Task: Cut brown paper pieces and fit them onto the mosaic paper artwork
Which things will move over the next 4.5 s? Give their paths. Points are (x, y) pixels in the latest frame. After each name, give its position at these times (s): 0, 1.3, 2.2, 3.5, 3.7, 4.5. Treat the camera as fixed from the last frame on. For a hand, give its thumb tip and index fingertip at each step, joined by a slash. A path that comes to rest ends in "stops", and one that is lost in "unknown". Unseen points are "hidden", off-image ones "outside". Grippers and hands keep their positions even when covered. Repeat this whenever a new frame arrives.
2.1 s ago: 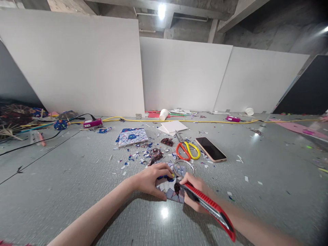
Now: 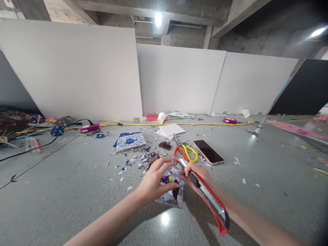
red utility knife: (203, 189) (204, 183) (139, 159) stops
large brown patterned paper piece: (153, 159) (155, 158) (151, 140) (173, 160) (174, 162) (182, 162)
thin metal ring: (178, 170) (146, 144) stops
left hand: (178, 184)/(177, 168) (153, 163)/(153, 163) (151, 141)/(153, 133) (166, 156)/(166, 151) (168, 155)/(166, 157) (174, 171)/(171, 164)
right hand: (182, 176)/(188, 178) (207, 166)/(197, 166) (158, 149)/(155, 146) (175, 157)/(174, 160) (176, 154)/(175, 163) (178, 159)/(176, 157)

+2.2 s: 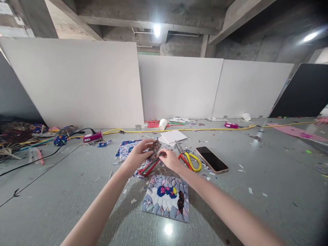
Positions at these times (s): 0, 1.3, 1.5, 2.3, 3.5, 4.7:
large brown patterned paper piece: (155, 150) (178, 171) (179, 172) (186, 173) (171, 171) (171, 187)
left hand: (155, 151)/(156, 142) (170, 166)/(170, 161) (172, 165)/(171, 167) (179, 182)/(176, 175) (171, 177)/(170, 161) (168, 196)/(170, 194)
right hand: (162, 157)/(158, 154) (179, 167)/(179, 169) (180, 163)/(180, 173) (182, 169)/(180, 166) (174, 175)/(176, 173) (177, 190)/(177, 191)

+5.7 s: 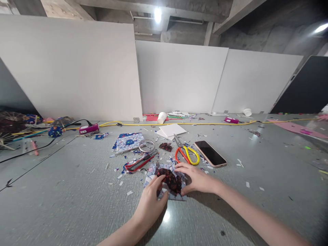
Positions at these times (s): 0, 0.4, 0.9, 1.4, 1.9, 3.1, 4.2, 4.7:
large brown patterned paper piece: (169, 179) (167, 170) (167, 173) (167, 177) (163, 178) (161, 178) stops
left hand: (165, 191)/(167, 175) (165, 192)/(166, 169) (164, 194)/(163, 171) (171, 194)/(168, 177) (175, 202)/(175, 184) (174, 201)/(176, 183) (173, 200)/(176, 186) (172, 200)/(175, 185)
right hand: (180, 197)/(173, 173) (177, 169)/(177, 179) (177, 170)/(179, 176) (174, 174)/(176, 177) (180, 168)/(176, 170) (180, 176)/(169, 176) stops

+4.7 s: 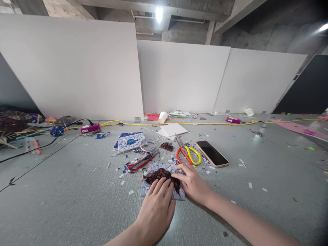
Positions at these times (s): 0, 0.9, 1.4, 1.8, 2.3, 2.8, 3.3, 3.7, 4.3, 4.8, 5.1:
left hand: (173, 200)/(176, 185) (170, 194)/(177, 182) (168, 189)/(176, 185) (165, 189)/(174, 173) (168, 195)/(177, 191) (171, 203)/(177, 189) (170, 208)/(178, 189) stops
right hand: (182, 178)/(171, 176) (180, 178)/(171, 177) (180, 178)/(171, 177) (181, 178)/(171, 177) (180, 178)/(170, 176) (181, 178)/(171, 177) (180, 178)/(171, 177) (181, 177)/(170, 173) (176, 178)/(172, 176) (183, 168)/(177, 169) (182, 180)/(173, 181)

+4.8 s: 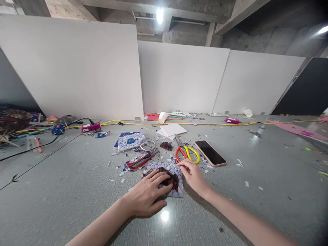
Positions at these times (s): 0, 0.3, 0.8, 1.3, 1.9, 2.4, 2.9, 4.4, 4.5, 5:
large brown patterned paper piece: (165, 176) (165, 175) (165, 176) (165, 177) (165, 171) (164, 156) (168, 152) (160, 146) (162, 149) (167, 153)
red and yellow scissors: (185, 151) (185, 151) (185, 151) (185, 151) (185, 151) (185, 151) (183, 153) (206, 165) (206, 166) (204, 169)
left hand: (167, 204)/(177, 188) (167, 204)/(177, 188) (167, 204)/(177, 188) (167, 206)/(178, 190) (166, 184)/(165, 163) (169, 162)/(168, 151) (170, 159)/(174, 146) (160, 154)/(163, 140) (161, 156)/(165, 142) (166, 162)/(170, 148)
right hand: (182, 167)/(175, 168) (180, 178)/(171, 179) (178, 179)/(171, 179) (173, 175)/(170, 175) (171, 164)/(171, 164) (177, 155)/(176, 156) (185, 157)/(185, 153) (202, 171)/(210, 174) unknown

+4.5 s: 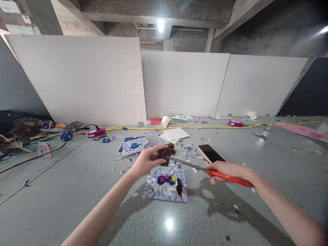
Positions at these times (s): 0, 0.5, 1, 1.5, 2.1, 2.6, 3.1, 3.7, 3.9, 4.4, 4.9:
large brown patterned paper piece: (166, 154) (170, 157) (171, 158) (169, 157) (171, 146) (169, 152) stops
red and yellow scissors: (210, 170) (207, 174) (207, 174) (210, 171) (205, 170) (201, 170) (207, 173) stops
small brown paper piece: hidden hidden hidden hidden hidden (169, 168) (171, 176) (181, 170) (179, 188) (184, 183) (183, 184)
left hand: (165, 160)/(168, 147) (170, 167)/(174, 152) (170, 168)/(174, 154) (169, 165)/(171, 150) (172, 153)/(175, 144) (169, 168)/(169, 161) (174, 174)/(171, 172) (175, 192)/(172, 173) (176, 200)/(175, 179) (177, 201)/(177, 180) (180, 200)/(185, 193)

